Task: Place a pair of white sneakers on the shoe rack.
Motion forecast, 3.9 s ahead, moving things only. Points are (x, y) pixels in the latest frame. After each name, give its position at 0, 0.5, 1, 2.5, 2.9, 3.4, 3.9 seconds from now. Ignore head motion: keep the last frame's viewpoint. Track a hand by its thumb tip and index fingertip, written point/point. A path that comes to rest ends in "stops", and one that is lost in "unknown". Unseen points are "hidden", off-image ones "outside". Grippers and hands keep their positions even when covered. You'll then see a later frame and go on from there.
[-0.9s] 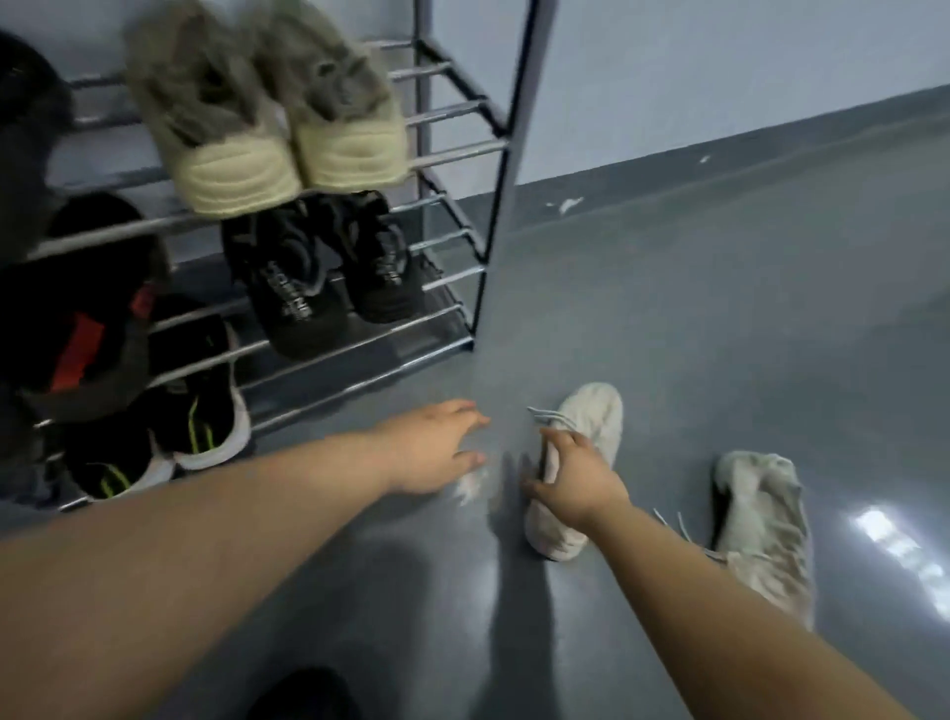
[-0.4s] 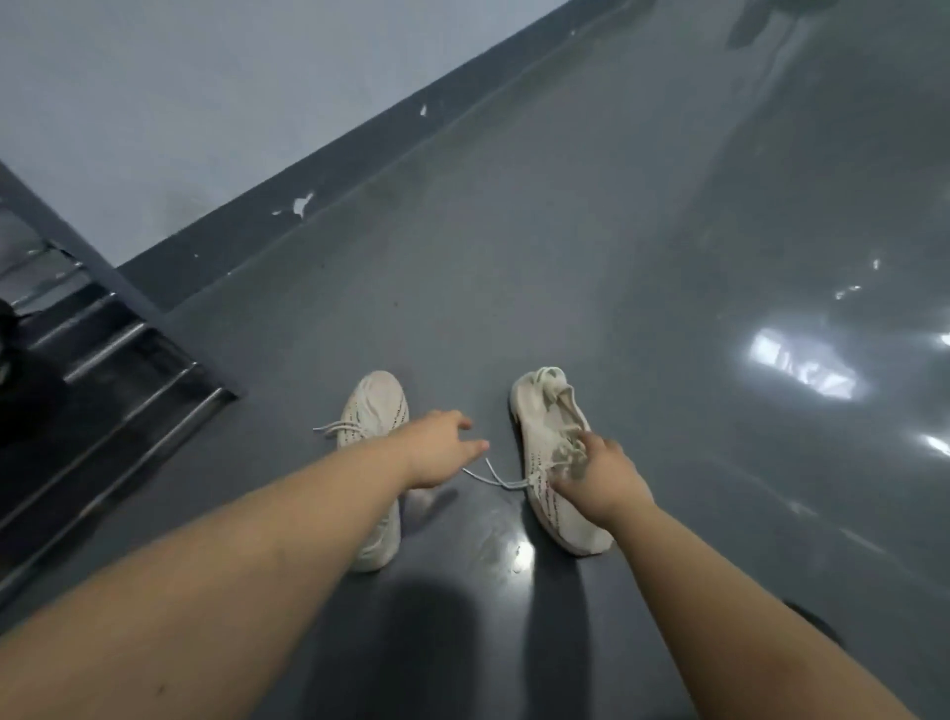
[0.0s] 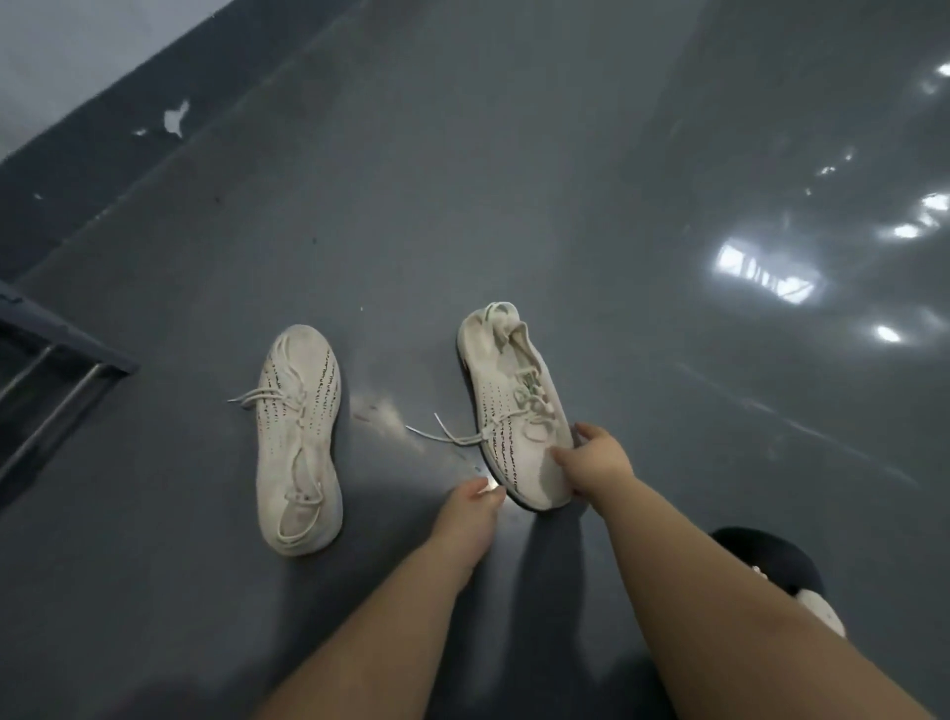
white knit sneaker: (298, 439) (298, 439) (298, 439) (298, 458) (104, 524) outside outside
white knit sneaker: (517, 407) (473, 400) (430, 513) (393, 431) (223, 460) (16, 449) (20, 441)
left hand: (506, 491)/(499, 485) (424, 465)/(410, 429) (330, 492)/(359, 466) (280, 540)/(296, 516) (109, 629)/(126, 581) outside outside
right hand: (548, 449)/(576, 427) (482, 444)/(511, 430) (418, 476)/(433, 443) (414, 498)/(423, 476) (272, 504)/(269, 483) (37, 451)/(34, 452) (1, 413)/(10, 413)

